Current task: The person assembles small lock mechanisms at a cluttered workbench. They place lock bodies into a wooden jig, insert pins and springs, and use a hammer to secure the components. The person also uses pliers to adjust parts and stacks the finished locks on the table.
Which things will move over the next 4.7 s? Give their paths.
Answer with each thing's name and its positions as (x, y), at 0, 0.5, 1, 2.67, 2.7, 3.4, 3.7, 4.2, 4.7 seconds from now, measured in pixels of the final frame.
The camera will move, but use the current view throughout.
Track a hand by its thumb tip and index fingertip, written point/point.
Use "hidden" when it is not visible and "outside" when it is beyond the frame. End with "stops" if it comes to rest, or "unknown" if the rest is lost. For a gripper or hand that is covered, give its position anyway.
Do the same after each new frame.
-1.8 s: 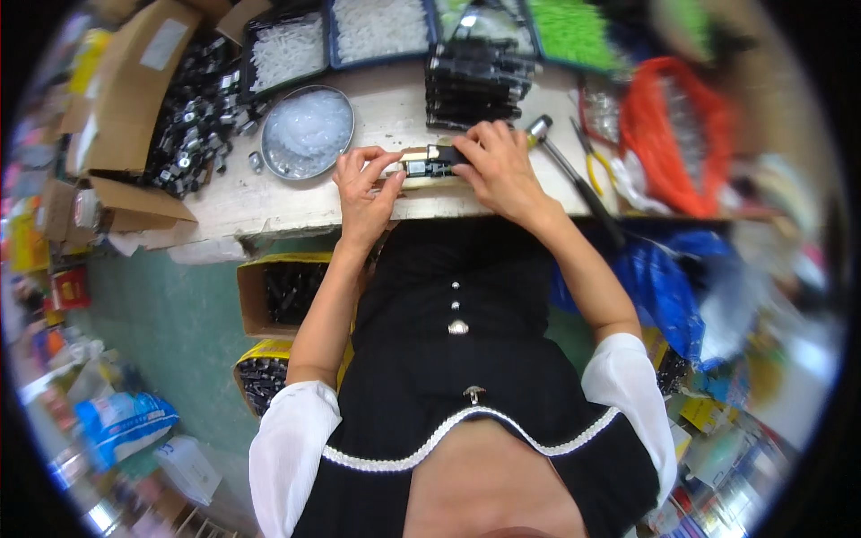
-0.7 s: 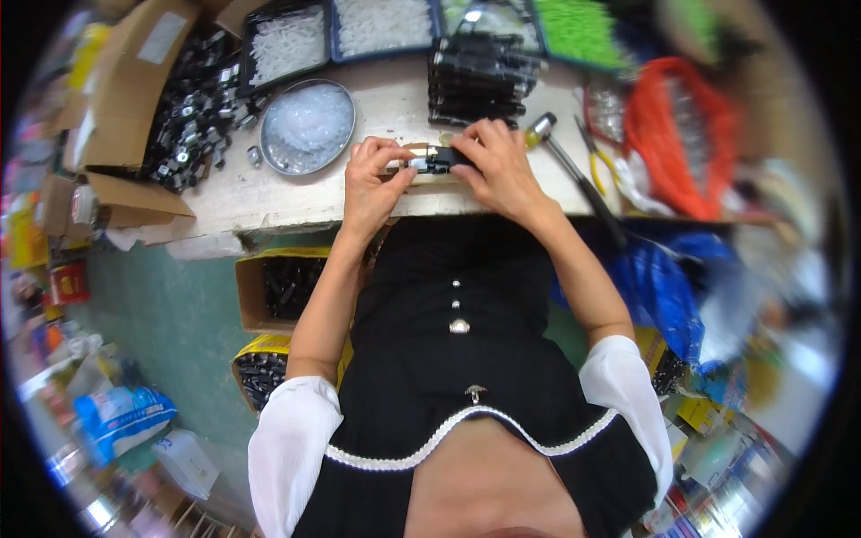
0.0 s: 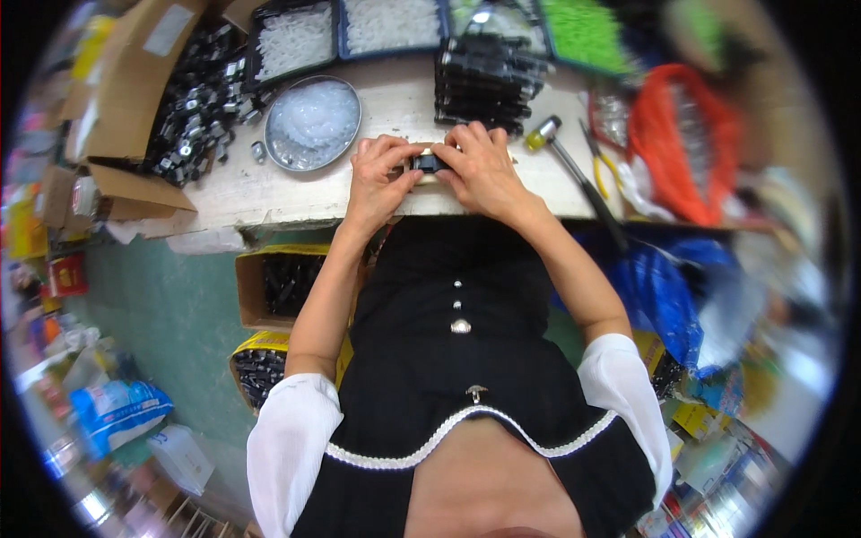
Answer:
small hammer with yellow-tipped head: (579, 175) (579, 176) (544, 202) (522, 176) (528, 172) (513, 178) (530, 178) (537, 184) (523, 208)
black lock body: (436, 164) (462, 166) (459, 164) (454, 164) (454, 163) (447, 163) (455, 166) (460, 163) (430, 174)
black lock cover plate: (439, 163) (466, 165) (463, 163) (458, 163) (459, 161) (451, 162) (460, 165) (463, 162) (433, 171)
left hand: (413, 176)/(418, 151) (430, 178)/(453, 155) (415, 169)/(455, 164) (423, 168)/(432, 117) (422, 168)/(430, 117) (405, 179)/(387, 127) (433, 180)/(439, 136) (432, 166)/(447, 139) (416, 183)/(414, 173)
right hand: (443, 175)/(436, 151) (553, 158)/(561, 139) (510, 179)/(515, 174) (467, 148)/(479, 146) (466, 144)/(478, 143) (463, 143)/(473, 148) (488, 140)/(496, 146) (499, 143)/(502, 146) (482, 174)/(484, 166)

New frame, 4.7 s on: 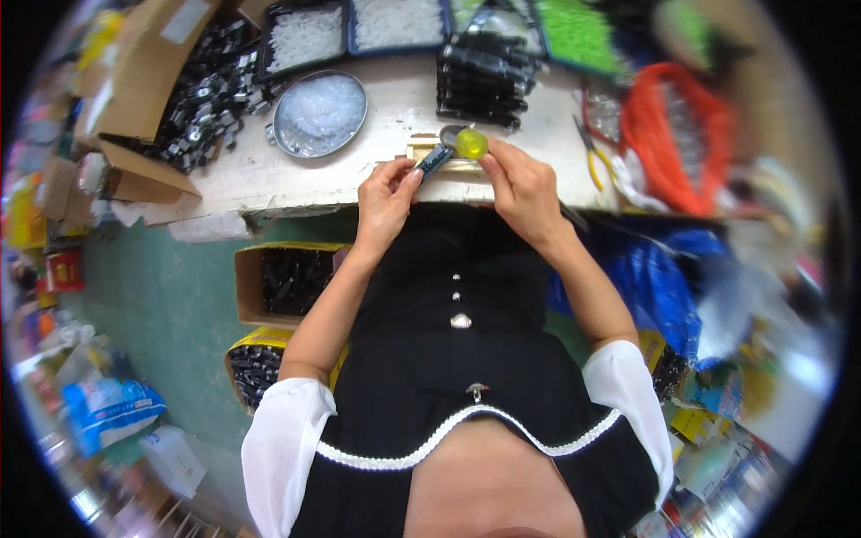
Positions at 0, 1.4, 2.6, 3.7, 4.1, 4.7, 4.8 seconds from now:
small hammer with yellow-tipped head: (519, 182) (515, 176) (535, 192) (529, 175) (574, 183) (587, 186) (588, 183)
black lock body: (430, 161) (433, 155) (452, 152) (450, 151) (474, 148) (506, 56) (504, 58)
black lock cover plate: (433, 159) (436, 153) (455, 151) (454, 150) (478, 147) (510, 56) (509, 58)
left hand: (417, 172)/(415, 163) (416, 170)/(417, 165) (423, 161)/(436, 148) (425, 161)/(435, 130) (446, 158)/(463, 136) (487, 70)/(500, 39) (484, 77)/(494, 40)
right hand: (480, 157)/(482, 150) (453, 159)/(459, 152) (498, 163)/(498, 160) (480, 133)/(487, 134) (547, 152)/(550, 151) (558, 167)/(562, 154) (561, 159)/(565, 146)

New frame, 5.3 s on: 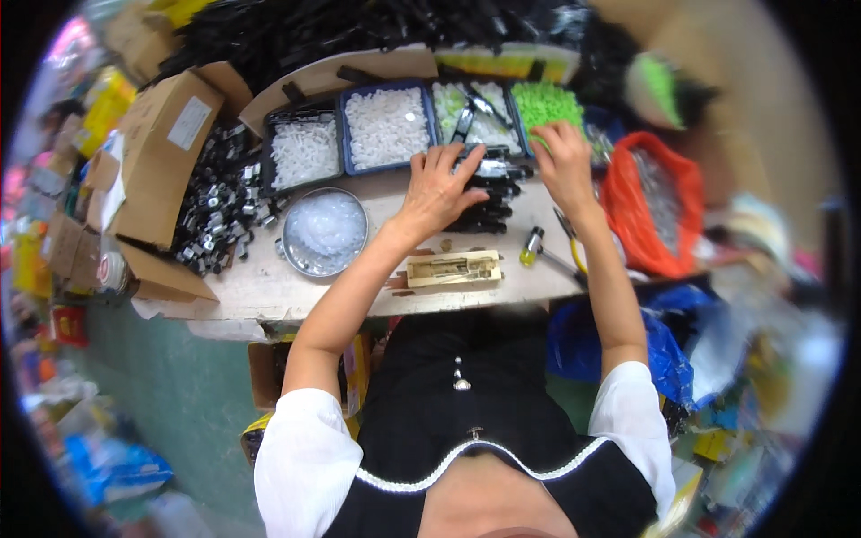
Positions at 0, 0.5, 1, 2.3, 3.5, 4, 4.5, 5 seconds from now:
black lock body: hidden hidden (531, 23) (461, 258) (444, 267) stops
small metal latch head: (280, 247) (280, 247) (280, 247) (277, 246) (290, 282) (427, 266) stops
left hand: (481, 193)/(481, 150) (282, 238)/(265, 223) (257, 259)/(244, 247) (281, 250)/(276, 225) (298, 284)/(288, 276) (424, 269)/(425, 254) (420, 272)/(423, 256) (416, 264)/(413, 260)
right hand: (532, 144)/(533, 131) (401, 62)/(389, 40) (518, 19)/(517, 13) (446, 285)/(430, 262) (465, 268)/(459, 257) (474, 271)/(471, 263) (468, 273)/(464, 266) (467, 273)/(463, 266)

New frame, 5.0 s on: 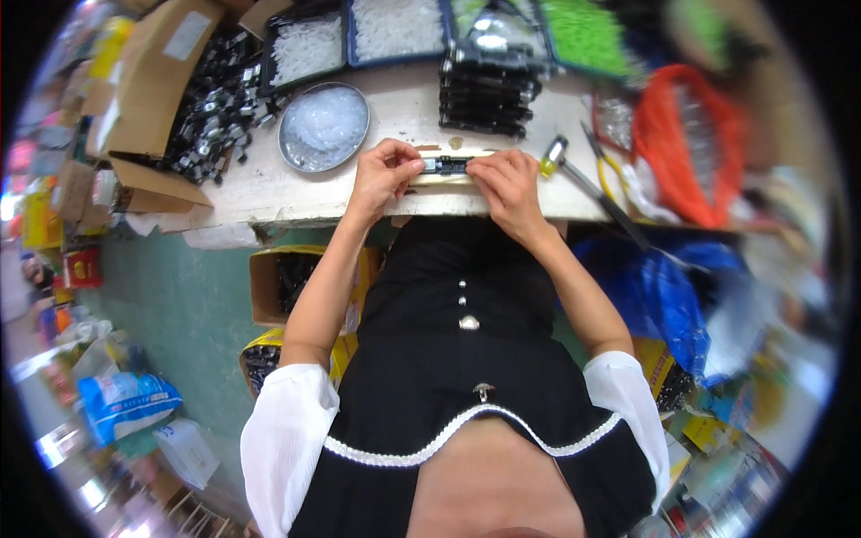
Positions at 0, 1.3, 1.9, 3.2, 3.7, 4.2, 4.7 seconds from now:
small white plastic piece: hidden (394, 25) (448, 63) (453, 154) hidden hidden hidden
left hand: (423, 164)/(419, 159) (397, 35)/(397, 21) (442, 70)/(449, 57) (452, 161)/(457, 149) (434, 160)/(433, 149) (433, 161)/(432, 151) (443, 162)/(439, 149)
right hand: (479, 178)/(474, 169) (621, 121)/(614, 114) (592, 107)/(587, 98) (463, 157)/(466, 150) (465, 165)/(467, 160) (451, 158)/(453, 155) (495, 149)/(492, 144)

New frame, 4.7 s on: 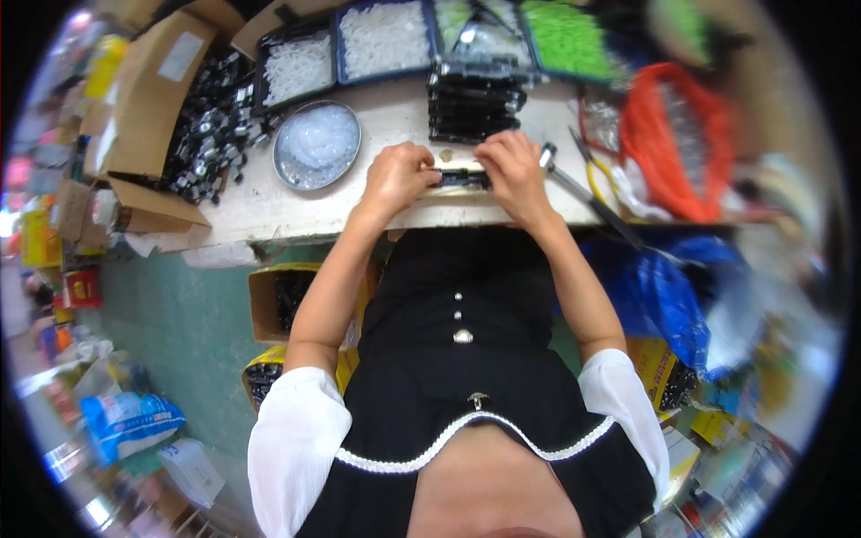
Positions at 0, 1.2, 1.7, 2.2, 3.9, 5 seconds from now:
pale green round plastic piece: hidden (456, 9) (479, 140) (476, 175) (438, 177) (427, 182)
left hand: (434, 176)/(430, 163) (458, 15)/(462, 3) (481, 152)/(487, 133) (473, 183)/(483, 164) (439, 193)/(435, 169) (564, 71)/(558, 65)
right hand: (484, 160)/(481, 155) (606, 132)/(598, 123) (555, 136)/(551, 123) (493, 160)/(492, 151) (455, 183)/(451, 173) (605, 143)/(602, 137)

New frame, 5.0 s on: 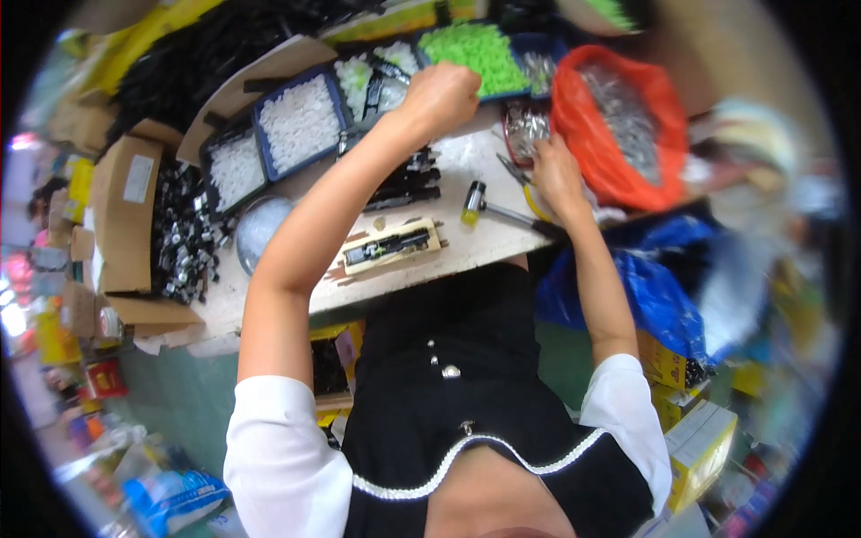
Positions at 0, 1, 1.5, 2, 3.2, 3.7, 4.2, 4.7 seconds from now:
black lock body: (389, 246) (389, 246) hidden hidden (404, 235) (405, 233) (412, 232) (420, 228)
bright green plastic piece: hidden (463, 57) (430, 203) (403, 229) (394, 246) (390, 246) stops
small metal spring: hidden hidden (445, 193) (414, 217) hidden hidden hidden hidden
left hand: (473, 101)/(467, 96) (466, 60)/(466, 54) (421, 203)/(427, 189) (400, 229)/(403, 212) (378, 253)/(375, 246) (386, 251)/(383, 246) (386, 250)/(383, 242) (397, 249)/(393, 239)
right hand: (542, 156)/(539, 150) (534, 139)/(529, 137) (455, 192)/(453, 188) (420, 216)/(418, 212) (409, 242)/(409, 237) (405, 242)/(393, 236) (409, 228)/(401, 220) (705, 155)/(709, 146)

